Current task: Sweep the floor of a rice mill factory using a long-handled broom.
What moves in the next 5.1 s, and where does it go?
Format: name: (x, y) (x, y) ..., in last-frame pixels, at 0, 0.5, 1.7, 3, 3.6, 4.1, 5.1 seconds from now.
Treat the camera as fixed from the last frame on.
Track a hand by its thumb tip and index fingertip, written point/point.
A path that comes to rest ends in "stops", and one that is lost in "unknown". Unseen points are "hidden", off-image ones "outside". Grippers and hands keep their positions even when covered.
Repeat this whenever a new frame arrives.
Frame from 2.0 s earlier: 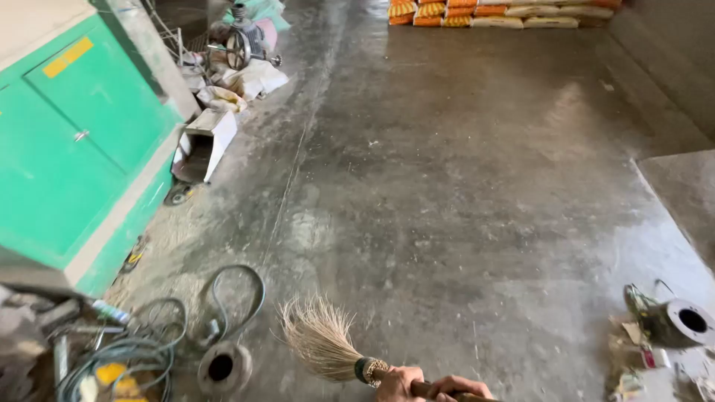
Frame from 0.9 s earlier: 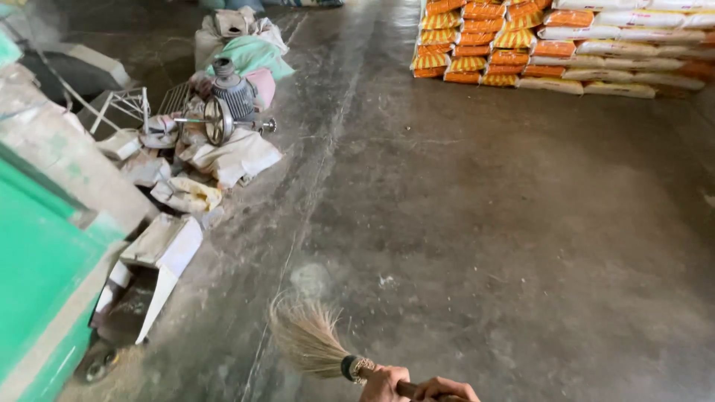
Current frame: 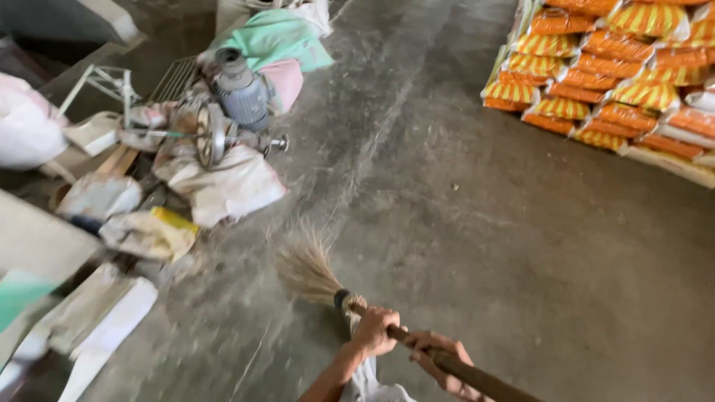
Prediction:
long-handled straw broom: (350, 304) (391, 148) outside outside outside outside outside
left hand: (406, 329)/(392, 331) (428, 168)/(419, 166) outside outside outside outside outside
right hand: (416, 363)/(416, 359) (436, 170)/(433, 174) outside outside outside outside outside

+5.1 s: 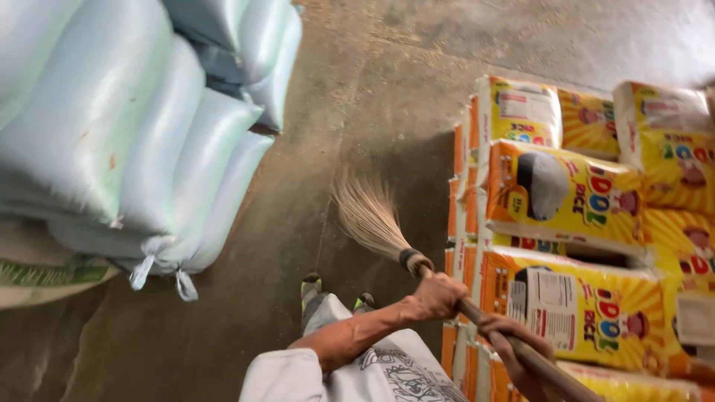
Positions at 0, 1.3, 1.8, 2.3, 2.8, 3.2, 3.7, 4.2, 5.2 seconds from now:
long-handled straw broom: (416, 262) (375, 261) (324, 163) (372, 94) (444, 176) (360, 87) outside (412, 63) outside
left hand: (464, 301)/(456, 297) (361, 305)/(366, 303) (333, 206)/(341, 203) (397, 149)/(390, 144) (440, 233)/(445, 237) (364, 126)/(370, 125) (369, 35)/(366, 31) (411, 117)/(418, 120) outside
right hand: (495, 334)/(487, 331) (373, 352)/(373, 345) (340, 187)/(339, 183) (402, 146)/(401, 141) (470, 192)/(464, 196) (370, 79)/(368, 79) outside (425, 43)/(423, 49) outside

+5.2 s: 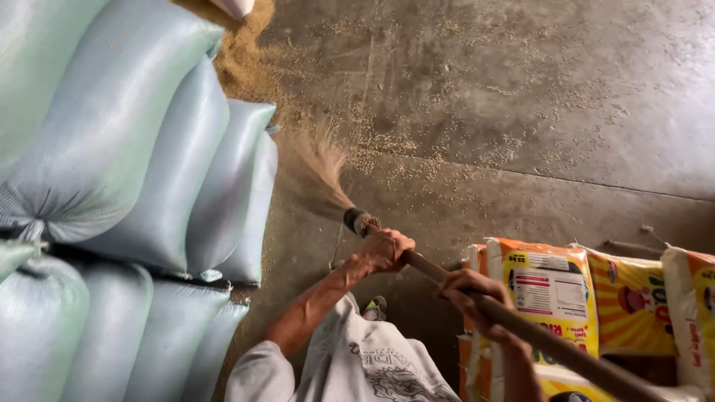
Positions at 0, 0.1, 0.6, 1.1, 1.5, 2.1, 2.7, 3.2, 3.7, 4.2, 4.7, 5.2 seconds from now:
long-handled straw broom: (361, 222) (366, 228) (375, 187) (356, 155) (385, 82) (408, 139) (410, 87) (425, 148) (432, 139) (427, 195) (416, 223) (313, 124)
left hand: (412, 256)/(405, 253) (423, 261)/(416, 256) (364, 219)/(359, 223) (354, 164)/(348, 173) (386, 90)/(378, 95) (404, 167)/(398, 172) (402, 102)/(396, 106) (424, 177)/(418, 178) (424, 151)/(424, 150) (458, 241)/(464, 237) (419, 286)/(430, 289) (312, 137)/(310, 135)
right hand: (461, 299)/(451, 297) (479, 292)/(476, 293) (420, 108)/(405, 123) (357, 132)/(355, 135) (418, 67)/(416, 69) (424, 91)/(419, 98) (446, 70)/(443, 73) (446, 104)/(443, 113) (449, 134)/(448, 133) (536, 316)/(519, 312) (451, 287)/(444, 293) (329, 113)/(330, 113)

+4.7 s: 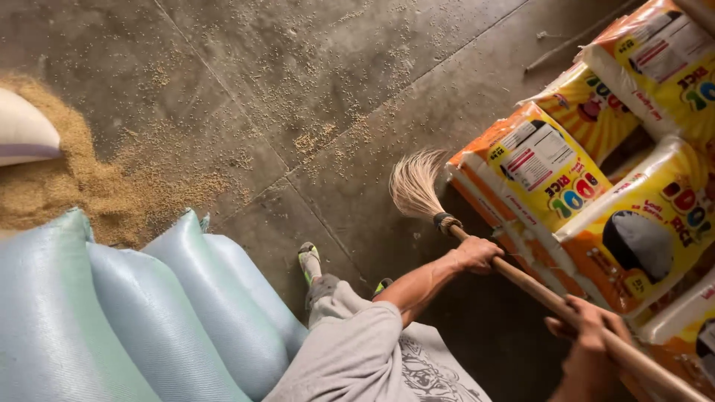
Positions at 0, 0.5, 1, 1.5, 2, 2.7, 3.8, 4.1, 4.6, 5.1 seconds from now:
long-handled straw broom: (456, 231) (283, 220) (311, 155) (398, 159) (303, 134) (478, 99) outside outside outside outside
left hand: (489, 267)/(498, 261) (280, 222)/(276, 222) (378, 202)/(364, 200) (417, 216)/(423, 211) (298, 150)/(296, 151) (487, 172)/(492, 168) (182, 1)/(176, 12) outside (429, 64)/(439, 60) (391, 15)/(396, 11)
right hand: (588, 301)/(578, 303) (307, 214)/(305, 211) (387, 233)/(387, 224) (433, 216)/(431, 216) (323, 107)/(320, 109) (550, 176)/(535, 180) outside outside outside outside

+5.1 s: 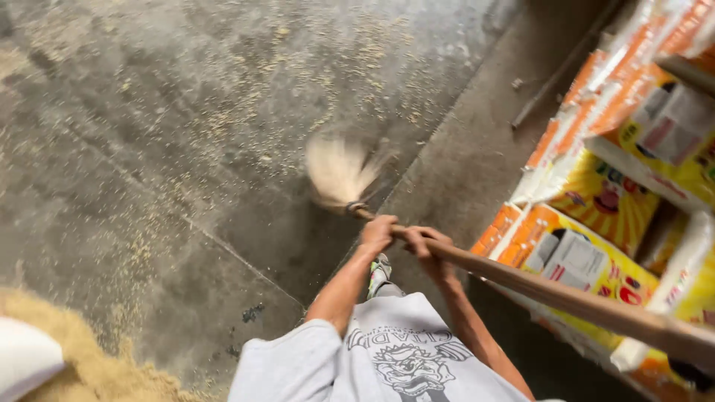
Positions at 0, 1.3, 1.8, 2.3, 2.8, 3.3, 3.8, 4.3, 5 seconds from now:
long-handled straw broom: (363, 213) (337, 131) (134, 184) (305, 50) (438, 80) (287, 42) outside (451, 10) outside
left hand: (390, 231)/(395, 224) (372, 165)/(372, 158) (192, 168)/(189, 176) (351, 98)/(346, 95) (433, 138)/(446, 129) (312, 78)/(309, 74) outside (455, 72)/(463, 64) outside
right hand: (412, 233)/(408, 231) (364, 149)/(362, 151) (185, 169)/(185, 170) (312, 87)/(311, 91) (436, 95)/(434, 97) (311, 58)/(309, 58) outside (459, 11)/(458, 12) outside

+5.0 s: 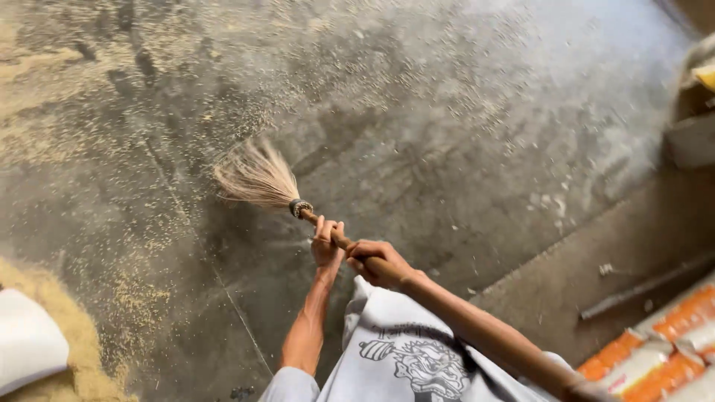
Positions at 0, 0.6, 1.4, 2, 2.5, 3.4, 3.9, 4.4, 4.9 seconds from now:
long-handled straw broom: (308, 216) (478, 144) (453, 130) (482, 63) (687, 191) (420, 34) outside (648, 99) outside
left hand: (345, 222)/(339, 224) (492, 197)/(486, 190) (460, 167)/(455, 163) (492, 109)/(483, 109) (633, 241)/(644, 237) (436, 66)/(429, 69) (556, 11)/(551, 5) (595, 158)/(610, 157) (570, 32)/(565, 30)
right hand: (355, 263)/(355, 263) (480, 215)/(478, 216) (470, 176)/(470, 172) (526, 124)/(527, 128) (701, 231)/(691, 233) (468, 41)/(468, 42) outside (654, 96)/(648, 101) outside

